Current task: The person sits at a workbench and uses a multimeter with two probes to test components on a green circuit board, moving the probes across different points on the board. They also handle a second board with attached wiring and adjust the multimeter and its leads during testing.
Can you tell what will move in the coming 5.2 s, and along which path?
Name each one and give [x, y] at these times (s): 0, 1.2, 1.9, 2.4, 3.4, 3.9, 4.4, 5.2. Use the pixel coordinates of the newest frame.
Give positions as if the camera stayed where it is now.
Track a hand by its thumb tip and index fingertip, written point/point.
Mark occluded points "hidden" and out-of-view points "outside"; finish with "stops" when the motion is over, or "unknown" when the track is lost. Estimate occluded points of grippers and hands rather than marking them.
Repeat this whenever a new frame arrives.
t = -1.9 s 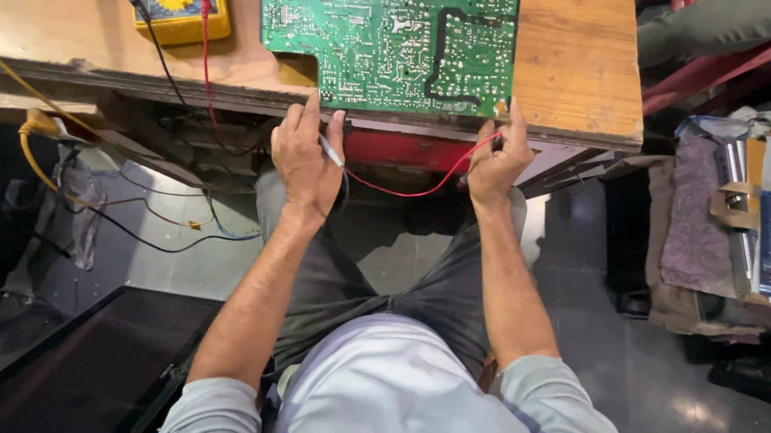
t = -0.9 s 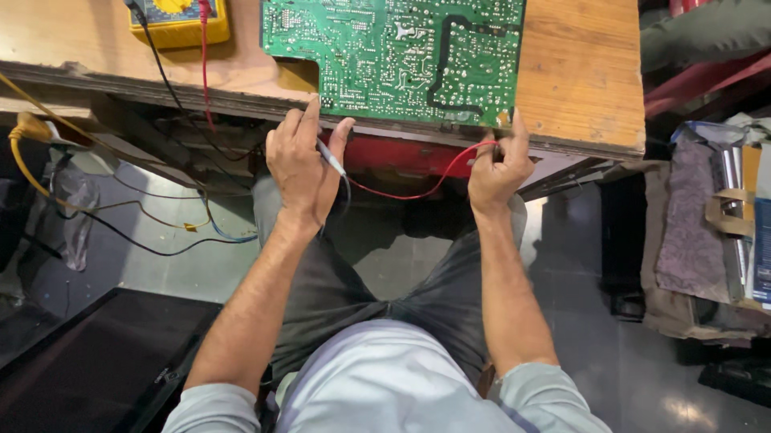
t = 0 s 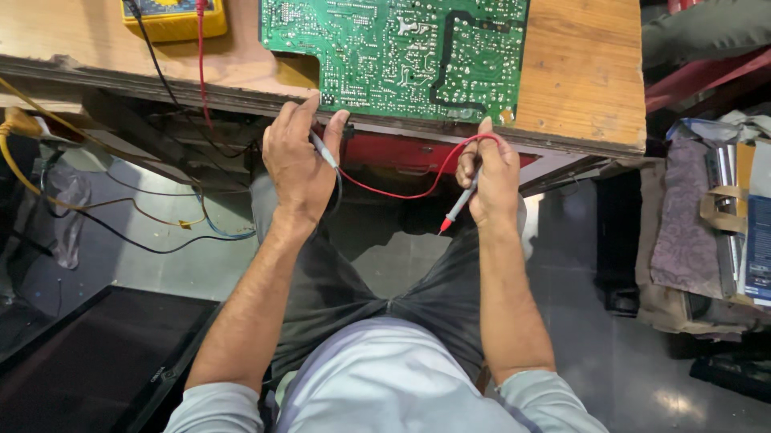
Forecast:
grey test probe with red tip and red lead: [461, 201] [487, 195] [570, 172] [546, 131] [486, 69] [463, 68] [455, 63] [458, 63]
grey test probe with black lead: [320, 147] [299, 152] [268, 161] [294, 141] [355, 85] [320, 41] outside outside
left hand: [344, 114]/[320, 95] [302, 109]/[303, 92] [276, 111]/[278, 91] [317, 101]/[316, 64] [381, 76]/[373, 42] [351, 31]/[344, 6] outside outside
right hand: [484, 132]/[476, 148] [531, 133]/[510, 140] [643, 188]/[593, 185] [549, 129]/[554, 133] [482, 75]/[485, 53] [460, 72]/[464, 50] [451, 69]/[455, 48] [451, 66]/[454, 48]

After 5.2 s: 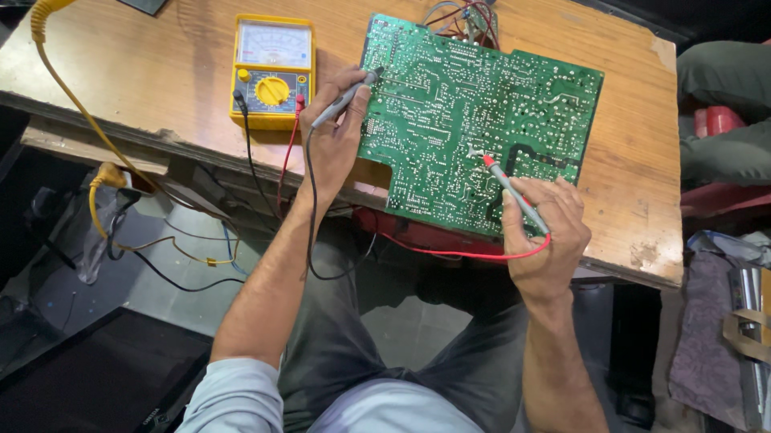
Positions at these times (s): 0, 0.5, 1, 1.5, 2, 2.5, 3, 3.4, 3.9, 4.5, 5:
grey test probe with red tip and red lead: [516, 194] [514, 194] [514, 192] [514, 194] [512, 191] [512, 190] [512, 190] [511, 192] [503, 189] [505, 184] [347, 230]
grey test probe with black lead: [343, 100] [346, 99] [346, 95] [344, 96] [346, 95] [346, 97] [346, 95] [343, 94] [343, 95] [348, 91] [351, 268]
left hand: [364, 93]/[364, 77] [366, 92]/[367, 76] [368, 91]/[369, 76] [366, 90]/[367, 76] [365, 87]/[367, 73] [368, 88]/[369, 74] [365, 88]/[368, 74] [365, 88]/[366, 74] [364, 89]/[365, 77] [370, 81]/[369, 69] [351, 271]/[347, 252]
right hand: [509, 195]/[515, 181] [508, 195]/[513, 179] [508, 195]/[513, 180] [508, 196]/[514, 182] [508, 193]/[512, 179] [507, 193]/[511, 180] [505, 192]/[510, 179] [505, 195]/[510, 179] [497, 193]/[500, 173] [499, 185]/[501, 171] [343, 282]/[334, 253]

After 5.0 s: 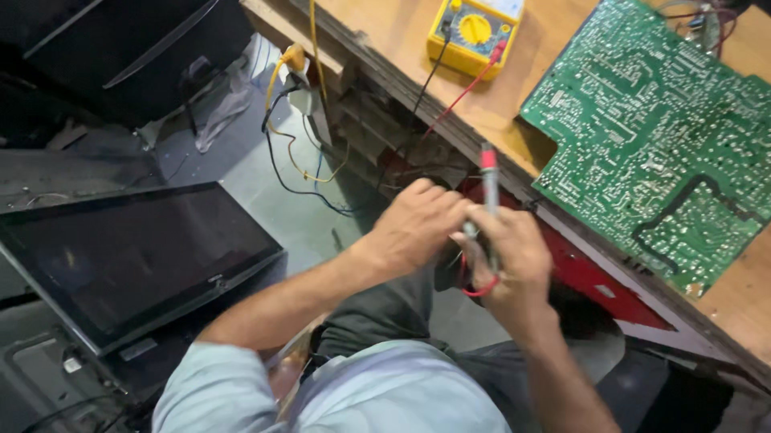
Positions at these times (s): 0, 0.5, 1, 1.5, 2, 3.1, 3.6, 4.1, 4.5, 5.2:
grey test probe with red tip and red lead: [490, 192] [430, 264] [503, 302] [516, 299] [496, 296] [496, 294] [494, 293] [685, 380] [705, 322] [692, 307]
grey test probe with black lead: [470, 231] [406, 278] [479, 312] [488, 309] [472, 310] [474, 308] [472, 309] [644, 393] [649, 363] [658, 310]
black power plug with cord: [295, 82] [295, 82] [287, 83] [287, 88] [276, 86] [289, 87] [283, 87] [278, 84] hidden hidden
left hand: [461, 234]/[468, 215] [322, 151]/[316, 120] [288, 90]/[280, 63] [280, 92]/[283, 55] [274, 97]/[288, 57] [296, 88]/[286, 78] [285, 88]/[282, 78] [269, 102]/[268, 95] [354, 140]/[349, 117] [513, 200]/[516, 165]
right hand: [460, 239]/[471, 208] [418, 303]/[422, 289] [488, 326]/[491, 319] [500, 326]/[502, 317] [482, 323]/[484, 314] [483, 322]/[484, 313] [480, 323]/[483, 315] [643, 364]/[658, 363] [651, 302]/[698, 305] [649, 301]/[698, 290]

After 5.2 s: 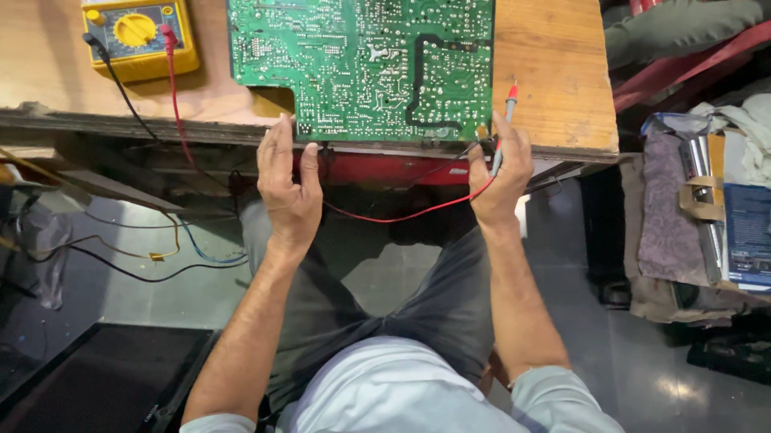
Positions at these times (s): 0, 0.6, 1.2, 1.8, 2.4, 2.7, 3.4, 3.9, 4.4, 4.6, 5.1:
grey test probe with red tip and red lead: [504, 130] [497, 136] [497, 137] [499, 136] [504, 146] [506, 175] [502, 141] [503, 141] [503, 142] [502, 142] [525, 142]
grey test probe with black lead: [485, 150] [478, 158] [476, 162] [477, 162] [477, 167] [498, 206] [489, 148] [489, 147] [488, 146] [488, 148] [511, 165]
left hand: [310, 147]/[285, 116] [307, 143]/[293, 117] [308, 142]/[293, 117] [307, 142]/[292, 116] [311, 144]/[291, 115] [345, 168]/[337, 153] [427, 156]/[437, 150] [431, 152]/[442, 152] [432, 150]/[439, 155] [433, 151]/[441, 157] [440, 166]/[449, 164]
right hand: [478, 148]/[496, 114] [472, 148]/[494, 116] [475, 149]/[494, 118] [476, 153]/[493, 121] [479, 155]/[498, 133] [492, 189]/[495, 173] [481, 144]/[489, 128] [482, 145]/[491, 127] [480, 144]/[491, 127] [482, 145]/[492, 128] [501, 148]/[509, 134]

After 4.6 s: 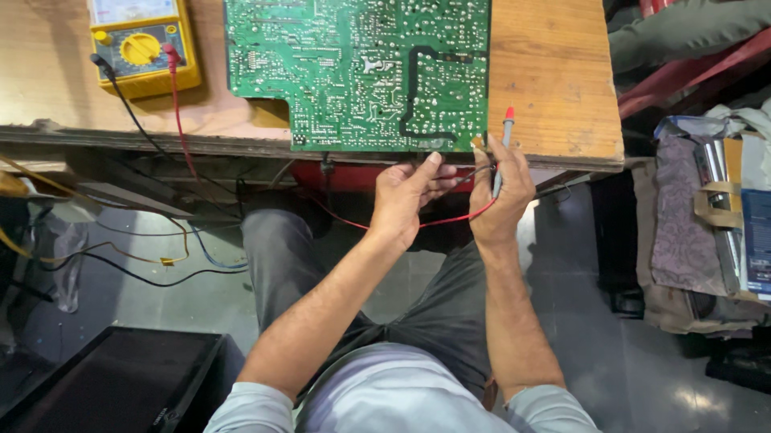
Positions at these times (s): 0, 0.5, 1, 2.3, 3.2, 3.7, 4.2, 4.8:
grey test probe with red tip and red lead: [504, 150] [526, 151] [421, 187] [417, 103] [417, 100] stops
grey test probe with black lead: [489, 156] [511, 174] [392, 176] [190, 29] [206, 29] stops
left hand: [434, 159]/[443, 165] [440, 174]/[450, 172] [398, 201]/[403, 155] [209, 7]/outside [234, 15]/[234, 5] stops
right hand: [483, 154]/[492, 136] [501, 157]/[509, 143] [386, 221]/[394, 202] [408, 104]/[411, 84] [410, 100]/[411, 80] [408, 98]/[411, 81] [408, 99]/[409, 81] [404, 100]/[403, 81]

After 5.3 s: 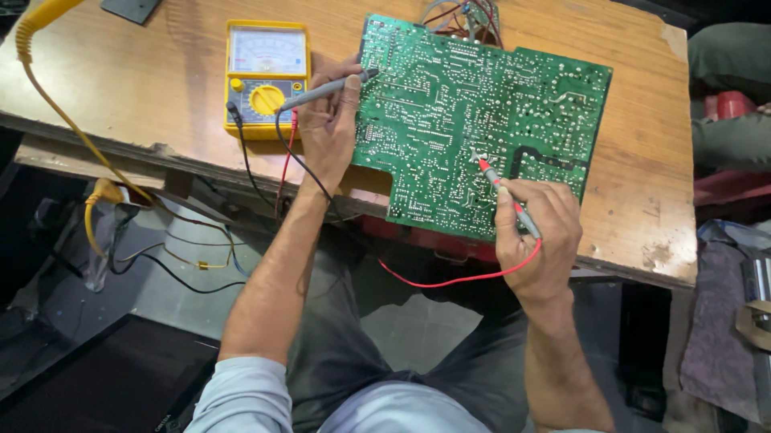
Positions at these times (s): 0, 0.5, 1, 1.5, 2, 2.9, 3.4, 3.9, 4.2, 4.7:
grey test probe with red tip and red lead: [508, 197] [509, 195] [508, 199] [506, 202] [503, 199] [509, 194] [305, 190] [339, 18] [332, 31] [313, 68]
grey test probe with black lead: [325, 90] [330, 88] [326, 90] [324, 92] [325, 91] [337, 133] [314, 222] [328, 27] [319, 37] [293, 67]
black power plug with cord: [124, 210] [124, 210] [124, 210] [124, 210] [124, 210] [124, 210] [124, 210] [124, 210] [127, 204] [140, 198]
left hand: [356, 81]/[358, 72] [361, 80]/[363, 70] [357, 81]/[360, 71] [355, 83]/[357, 75] [355, 82]/[358, 73] [369, 115]/[369, 99] [321, 203]/[316, 178] [62, 221]/[63, 222] [135, 221]/[124, 213] [137, 210]/[114, 183]
right hand: [504, 191]/[505, 184] [507, 189]/[507, 183] [503, 193]/[503, 188] [499, 197]/[502, 185] [497, 194]/[500, 183] [494, 191]/[501, 177] [335, 218]/[314, 191] [370, 27]/[369, 23] [305, 103]/[292, 77] [320, 327]/[297, 304]

